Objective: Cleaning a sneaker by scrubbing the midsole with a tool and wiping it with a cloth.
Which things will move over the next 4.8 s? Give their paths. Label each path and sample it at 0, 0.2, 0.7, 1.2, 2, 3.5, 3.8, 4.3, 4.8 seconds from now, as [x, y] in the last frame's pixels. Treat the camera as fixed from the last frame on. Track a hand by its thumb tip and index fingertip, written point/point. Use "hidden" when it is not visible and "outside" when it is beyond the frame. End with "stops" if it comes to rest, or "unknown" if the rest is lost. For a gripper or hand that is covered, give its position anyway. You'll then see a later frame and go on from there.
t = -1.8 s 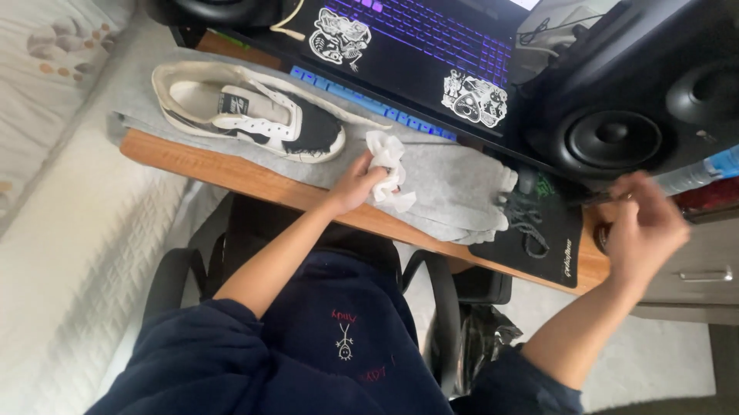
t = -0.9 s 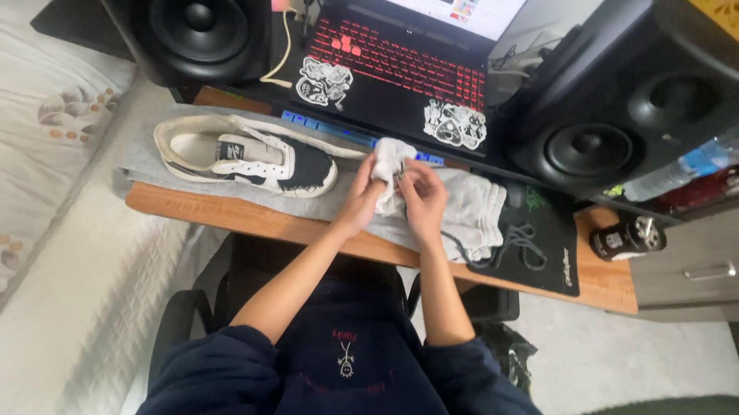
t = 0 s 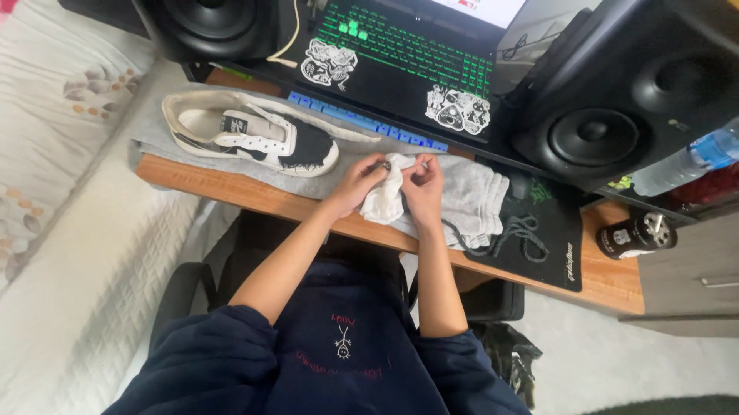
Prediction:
left hand: [390, 171]/[393, 158] [387, 160]/[389, 157] [390, 161]/[392, 155] [392, 168]/[401, 167] [388, 165]/[385, 158] [394, 183]/[400, 187] [393, 175]/[401, 176] [396, 185]/[401, 182] [398, 180]/[401, 176]
right hand: [394, 167]/[412, 163] [385, 172]/[400, 166] [390, 167]/[402, 169] [395, 164]/[399, 156] [393, 174]/[389, 154] [412, 161]/[409, 163] [395, 166]/[397, 158] [433, 154]/[428, 171] [414, 157]/[406, 165]

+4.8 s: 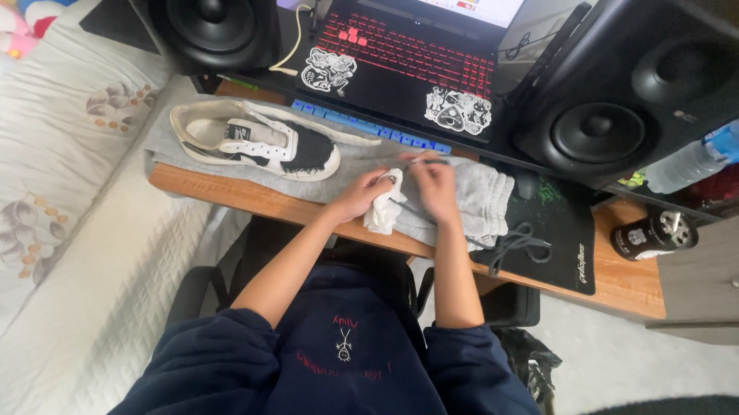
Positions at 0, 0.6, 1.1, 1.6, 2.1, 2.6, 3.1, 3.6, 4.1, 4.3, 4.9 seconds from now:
dark gray shoelace: [513, 243] [502, 244] [492, 237] [487, 231] [479, 217] [472, 207] [469, 201] [471, 197] [473, 198] [461, 192] [461, 191]
left hand: [397, 182]/[401, 178] [399, 181]/[403, 176] [397, 184]/[401, 185] [397, 188]/[396, 197] stops
right hand: [413, 159]/[405, 167] [404, 167]/[401, 166] [403, 172]/[400, 166] [421, 164]/[418, 162] [417, 165]/[416, 164] [407, 172]/[405, 170] [403, 172]/[403, 172] [433, 156]/[430, 165] [438, 153]/[432, 157] [410, 169]/[414, 179] [401, 176]/[400, 171]

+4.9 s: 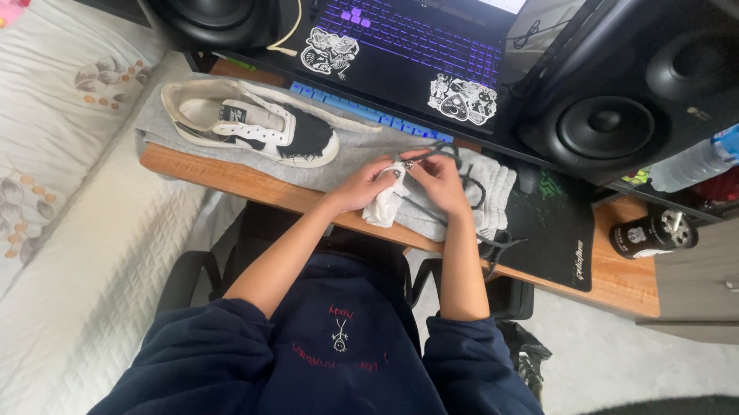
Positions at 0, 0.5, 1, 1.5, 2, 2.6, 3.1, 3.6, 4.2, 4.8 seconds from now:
dark gray shoelace: [462, 182] [460, 181] [457, 179] [450, 173] [450, 170] [448, 169] [465, 154] [457, 151] [459, 155] [446, 176]
right hand: [401, 165]/[400, 160] [419, 155]/[417, 160] [407, 162]/[405, 160] [400, 163]/[402, 169] [416, 154]/[417, 156] [411, 158]/[413, 165] [449, 128]/[447, 138] [434, 129]/[434, 139] [459, 128]/[455, 135] [406, 173]/[409, 167]

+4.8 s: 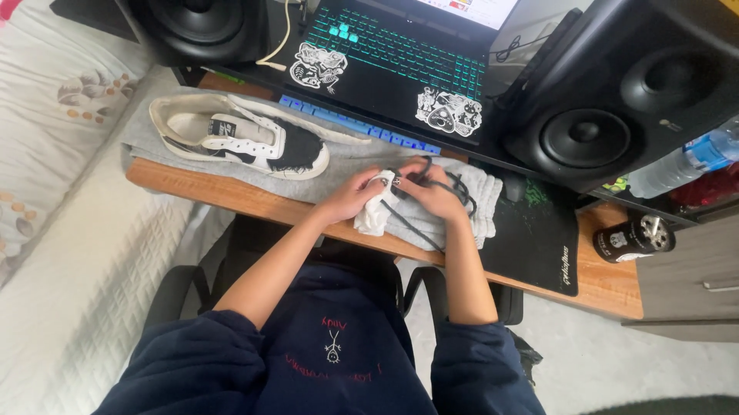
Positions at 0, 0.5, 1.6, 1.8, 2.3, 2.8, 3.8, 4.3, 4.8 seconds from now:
white cleaning wipe: [374, 205] [374, 203] [374, 203] [374, 203] [375, 204] [373, 205] [379, 187] [389, 188] [389, 196]
dark gray shoelace: [433, 184] [438, 167] [446, 183] [444, 184] [437, 187] [433, 182] [442, 194] [424, 185] [545, 227]
left hand: [388, 185]/[386, 193] [384, 186]/[387, 192] [381, 182]/[387, 183] [383, 182]/[387, 186] [388, 183]/[391, 178] [383, 184]/[382, 172] [380, 182]/[370, 154] [392, 194]/[387, 171] [386, 195]/[390, 176]
right hand: [394, 182]/[397, 176] [425, 156]/[430, 147] [420, 157]/[420, 154] [407, 166]/[410, 152] [392, 177]/[387, 165] [421, 159]/[420, 157] [452, 217]/[481, 183] [428, 198]/[423, 188] [570, 218]/[565, 206]

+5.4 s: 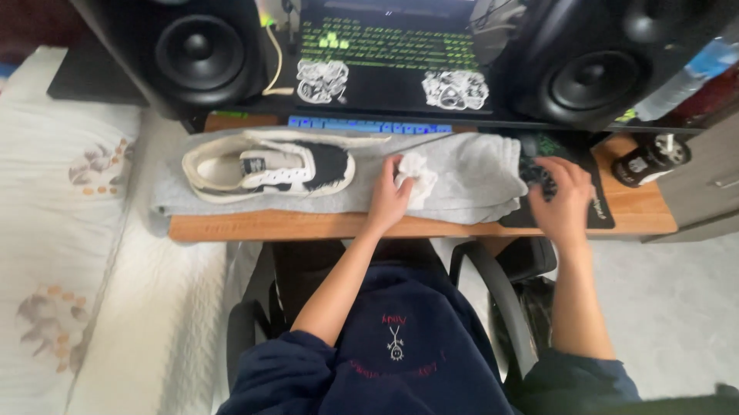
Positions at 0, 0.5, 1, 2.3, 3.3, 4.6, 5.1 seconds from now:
white cleaning wipe: [416, 178] [434, 199] [467, 203] [458, 200] [395, 188] [454, 112] [478, 117]
dark gray shoelace: [538, 179] [549, 194] stops
black and white sneaker: [268, 166] [268, 166] [280, 165] [405, 198] [398, 203] [295, 173] [295, 173]
cream shoe insole: [318, 137] [318, 137] [318, 137] [318, 137] [271, 177] [406, 170] [441, 192]
left hand: [412, 179]/[404, 159] [405, 216]/[406, 174] [267, 150]/[244, 159] [418, 213]/[402, 195] [298, 200]/[283, 182] [409, 177]/[411, 151] [442, 190]/[439, 161]
right hand: [530, 195]/[535, 164] [440, 202]/[445, 190] [487, 194]/[480, 185] [439, 224]/[464, 181] [384, 228]/[384, 228] [428, 167]/[422, 129] [466, 154]/[474, 114]

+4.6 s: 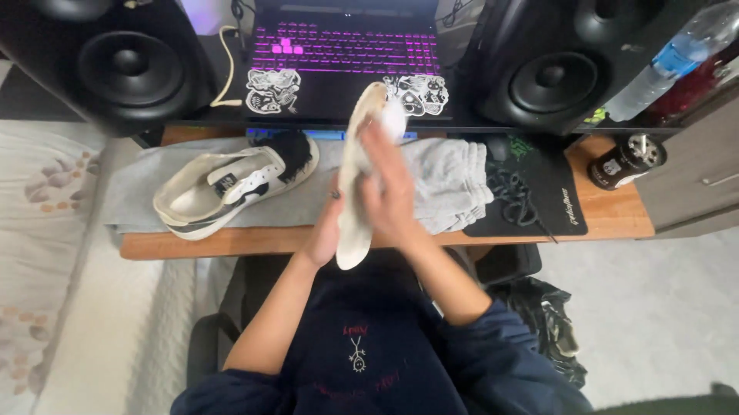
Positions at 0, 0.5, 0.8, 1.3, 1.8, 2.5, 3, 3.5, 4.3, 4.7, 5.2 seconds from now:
white cleaning wipe: [391, 121] [414, 126] [361, 206] [368, 109] [378, 161] [353, 202] [369, 156] [364, 181] [349, 214] [368, 179] [353, 229]
cream shoe insole: [358, 179] [396, 201] [361, 175] [369, 187] [360, 166] [334, 148] [369, 174] [373, 167] [325, 147] [372, 176] [317, 158]
left hand: [349, 190]/[357, 160] [386, 201]/[388, 169] [335, 177]/[358, 158] [360, 181]/[362, 158] [333, 163]/[366, 150] [301, 155]/[355, 137] [345, 167]/[367, 143] [343, 159]/[377, 147] [293, 156]/[339, 139] [344, 170]/[379, 156] [307, 161]/[293, 134]
right hand: [369, 178]/[358, 139] [404, 165]/[409, 123] [352, 248]/[349, 215] [372, 157]/[358, 128] [359, 202]/[340, 181] [348, 222]/[337, 206] [367, 173]/[359, 156] [360, 192]/[349, 189] [346, 238]/[334, 232] [362, 191]/[350, 184] [348, 248]/[343, 233]

